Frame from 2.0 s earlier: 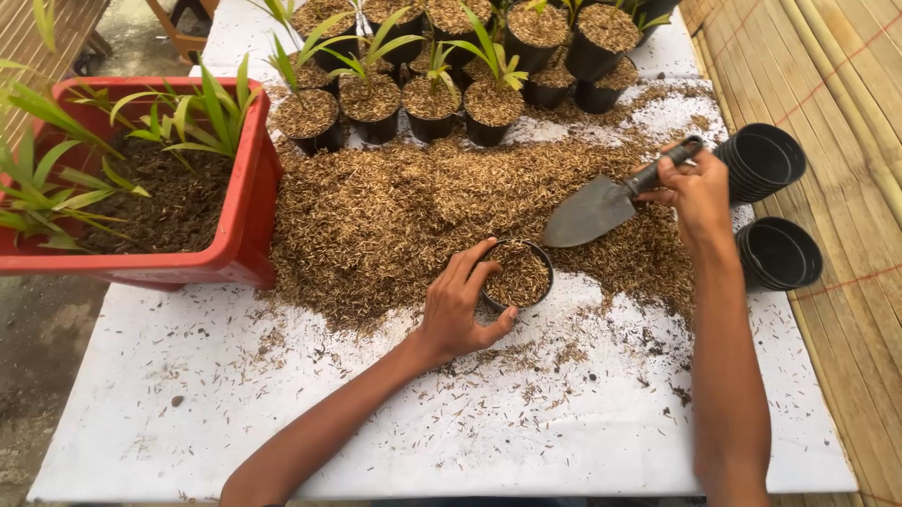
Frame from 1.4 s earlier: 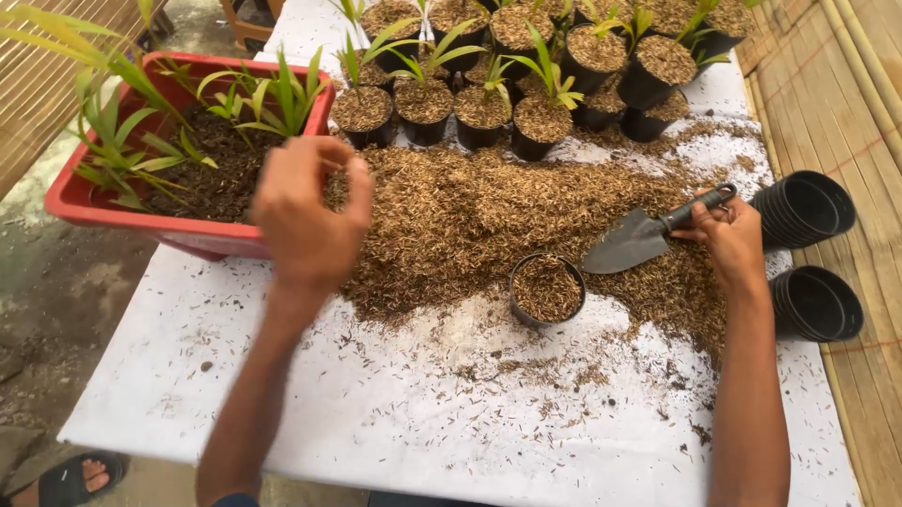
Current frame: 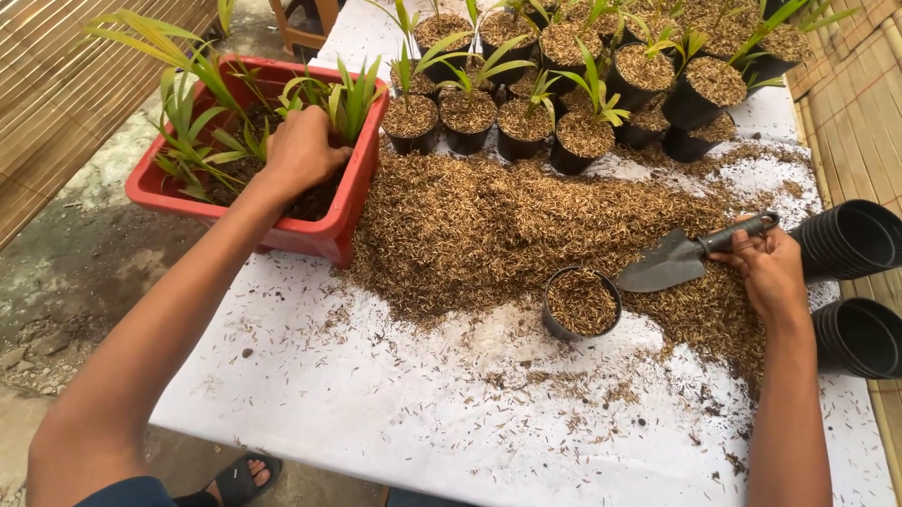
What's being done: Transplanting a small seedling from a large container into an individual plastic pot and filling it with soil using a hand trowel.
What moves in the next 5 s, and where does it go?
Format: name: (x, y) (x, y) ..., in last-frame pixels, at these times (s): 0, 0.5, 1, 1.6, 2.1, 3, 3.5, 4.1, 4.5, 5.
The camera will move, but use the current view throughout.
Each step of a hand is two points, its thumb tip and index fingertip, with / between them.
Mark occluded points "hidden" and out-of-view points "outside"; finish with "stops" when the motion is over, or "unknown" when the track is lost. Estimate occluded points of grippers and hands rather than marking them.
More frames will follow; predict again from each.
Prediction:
dark metal hand trowel: (692, 253) (692, 252) (694, 253) (685, 249) (688, 251) (715, 289) (714, 276) (723, 274) (729, 270) (732, 266)
small green seedling: hidden (314, 104) (325, 68) (611, 258) (617, 288) (615, 295) (610, 296) (609, 356) (602, 347) (580, 314)
left hand: (346, 154)/(326, 155) (341, 142)/(337, 148) (369, 75)/(361, 94) (587, 275)/(592, 270) (592, 305)/(594, 301) (589, 315)/(591, 305) (583, 321)/(587, 315) (580, 330)/(592, 329) (585, 333)/(592, 333) (581, 318)/(583, 311)
right hand: (736, 234)/(733, 235) (735, 233)/(736, 234) (737, 233)/(737, 235) (731, 225)/(732, 215) (735, 227)/(734, 219) (751, 252)/(773, 242) (763, 239)/(785, 225) (770, 247)/(792, 226) (779, 247)/(792, 229) (782, 233)/(805, 216)

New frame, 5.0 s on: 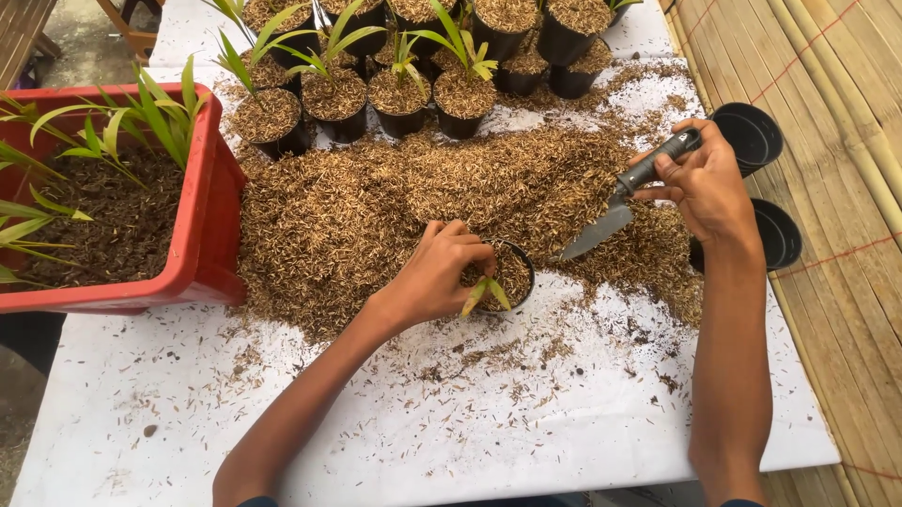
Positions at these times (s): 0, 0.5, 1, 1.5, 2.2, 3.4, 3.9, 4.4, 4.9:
dark metal hand trowel: (622, 200) (597, 212) (594, 214) (592, 212) (586, 225) (551, 248) (555, 232) (543, 238) (552, 229)
small green seedling: (488, 287) (490, 320) (495, 333) (497, 264) (500, 254) (511, 263) stops
left hand: (489, 291)/(489, 283) (491, 309)/(495, 304) (481, 326)/(492, 317) (493, 295)/(496, 282) (494, 286)/(498, 265) (486, 290)/(491, 273) (487, 289)/(496, 262) (476, 287)/(487, 253) (477, 287)/(489, 254)
right hand: (657, 157)/(674, 135) (632, 170)/(646, 139) (632, 175)/(640, 140) (635, 172)/(647, 139) (609, 207)/(639, 166) (551, 263)/(557, 238) (561, 237)/(566, 200) (556, 244)/(553, 216) (565, 230)/(569, 198)

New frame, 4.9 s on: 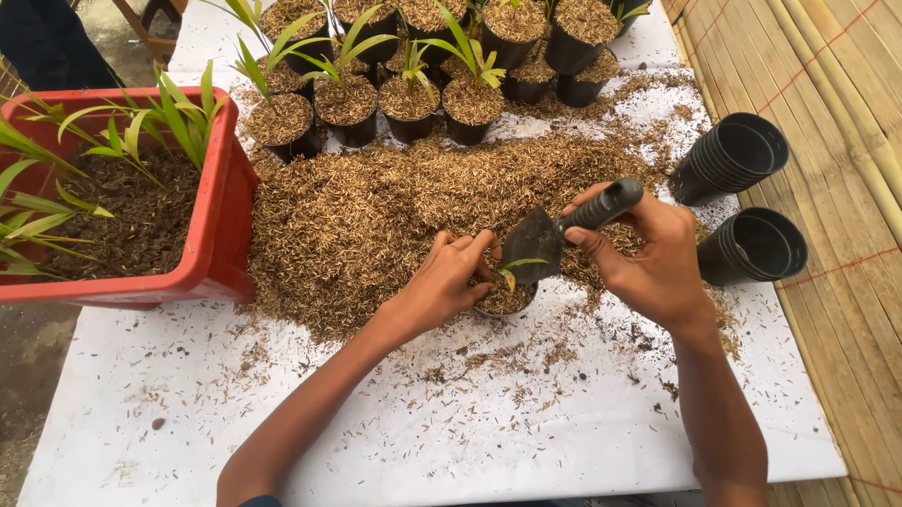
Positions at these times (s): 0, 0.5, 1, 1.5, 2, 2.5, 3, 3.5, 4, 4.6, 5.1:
dark metal hand trowel: (557, 232) (546, 241) (561, 235) (563, 238) (556, 245) (565, 246) (552, 256) (550, 250) (560, 237) stops
left hand: (482, 289)/(494, 257) (481, 290)/(494, 258) (487, 289)/(506, 251) (490, 295)/(495, 281) (490, 292)/(494, 283) (489, 288)/(493, 279) (490, 286)/(493, 276) (490, 289)/(493, 280) (490, 293)/(496, 277) (497, 327)/(505, 249) (486, 322)/(497, 237)
right hand: (570, 234)/(573, 202) (557, 248)/(555, 221) (569, 232)/(571, 210) (569, 237)/(572, 215) (559, 245)/(563, 226) (573, 240)/(578, 220) (560, 252)/(562, 229) (559, 250)/(560, 227) (569, 234)/(573, 210) stops

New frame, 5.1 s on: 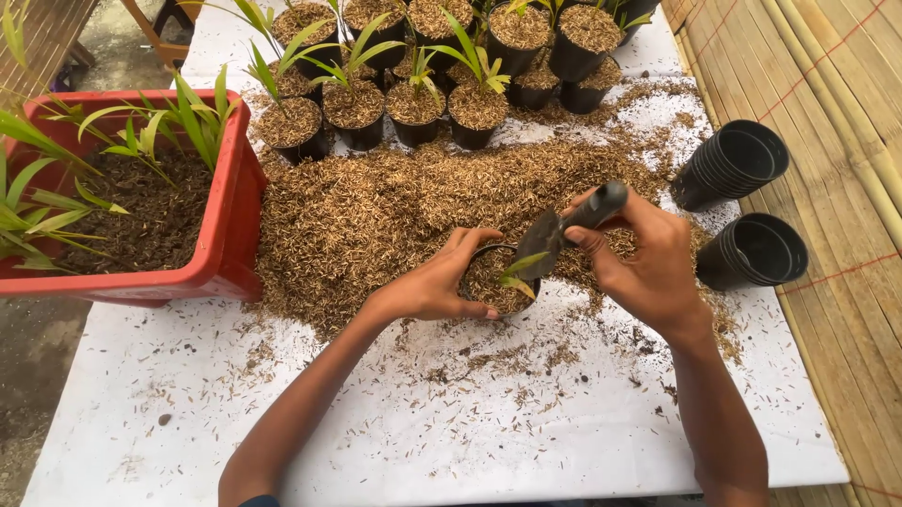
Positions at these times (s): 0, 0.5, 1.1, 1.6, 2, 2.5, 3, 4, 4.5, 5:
dark metal hand trowel: (560, 234) (552, 237) (551, 235) (597, 215) (583, 233) (570, 241) (614, 208) (606, 206) (599, 212) (586, 213)
small green seedling: (514, 275) (495, 283) (485, 277) (472, 262) (472, 256) (471, 255) (475, 259) (482, 252) (486, 246) (489, 244)
left hand: (490, 321)/(502, 238) (463, 309)/(479, 237) (454, 294)/(491, 251) (445, 277)/(488, 244) (447, 276)/(490, 243) (449, 273)/(489, 249) (471, 307)/(486, 247) (482, 323)/(499, 255) (477, 310)/(492, 260) (480, 308)/(488, 252)
right hand: (568, 231)/(573, 207) (561, 238)/(563, 213) (554, 232)/(562, 207) (621, 179)/(633, 158) (609, 193)/(616, 153) (595, 207)/(594, 177) (657, 176)/(675, 150) (654, 182)/(667, 148) (651, 175)/(668, 146) (637, 183)/(662, 146)

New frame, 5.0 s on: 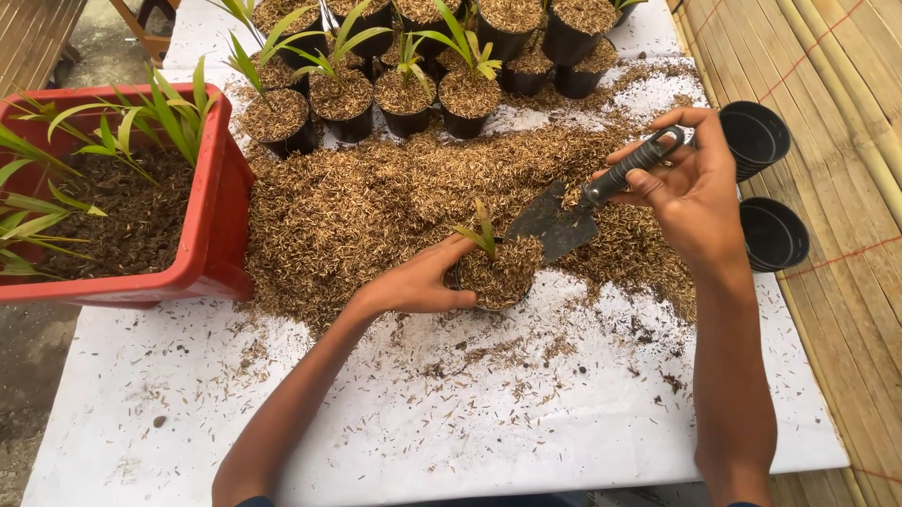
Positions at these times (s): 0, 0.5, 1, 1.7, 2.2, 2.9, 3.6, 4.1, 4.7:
dark metal hand trowel: (581, 203) (571, 226) (565, 229) (565, 233) (557, 254) (558, 252) (557, 229) (555, 234) (552, 235)
small green seedling: (482, 237) (481, 240) (479, 255) (479, 244) stops
left hand: (475, 302)/(482, 244) (472, 307)/(489, 250) (479, 314)/(497, 265) (475, 310)/(486, 253) (478, 313)/(494, 264) (479, 314)/(488, 258) (479, 315)/(483, 246) stops
right hand: (633, 171)/(658, 131) (604, 207)/(621, 166) (574, 236)/(581, 203) (565, 233)/(578, 220) (554, 257)/(567, 247) (559, 256)/(568, 232) (561, 224)/(579, 207) (557, 231)/(575, 213) (556, 228)/(573, 213)

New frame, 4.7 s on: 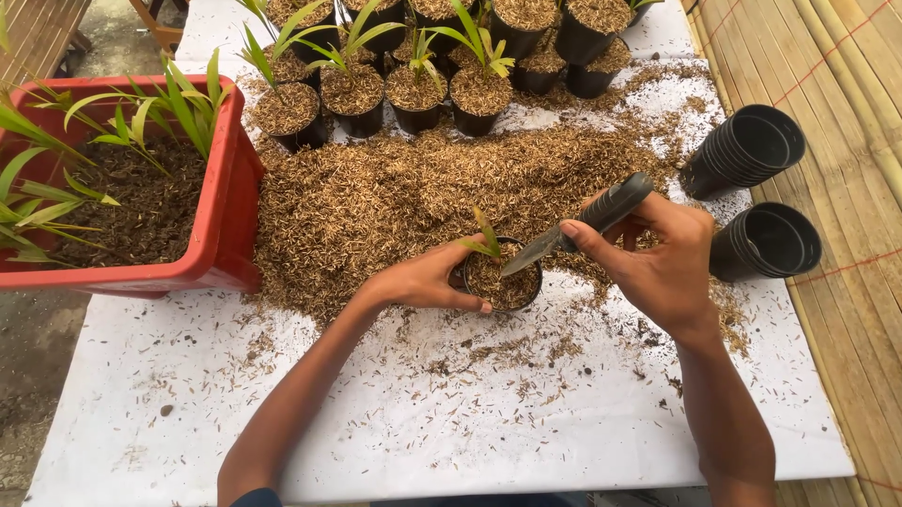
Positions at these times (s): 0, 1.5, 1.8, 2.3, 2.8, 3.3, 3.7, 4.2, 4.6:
dark metal hand trowel: (564, 235) (561, 250) (568, 249) (559, 262) (567, 257) (568, 252) (549, 261) (549, 260) (535, 268)
left hand: (486, 314)/(490, 242) (487, 312)/(498, 259) (487, 314)/(499, 250) (484, 312)/(498, 256) (484, 311)/(495, 260) stops
right hand: (568, 228)/(585, 213) (559, 248)/(574, 230) (566, 244)/(581, 229) (561, 262)/(575, 248) (564, 255)/(579, 242) (564, 244)/(581, 227) (548, 257)/(562, 234) (547, 259)/(563, 239) (536, 271)/(548, 249)

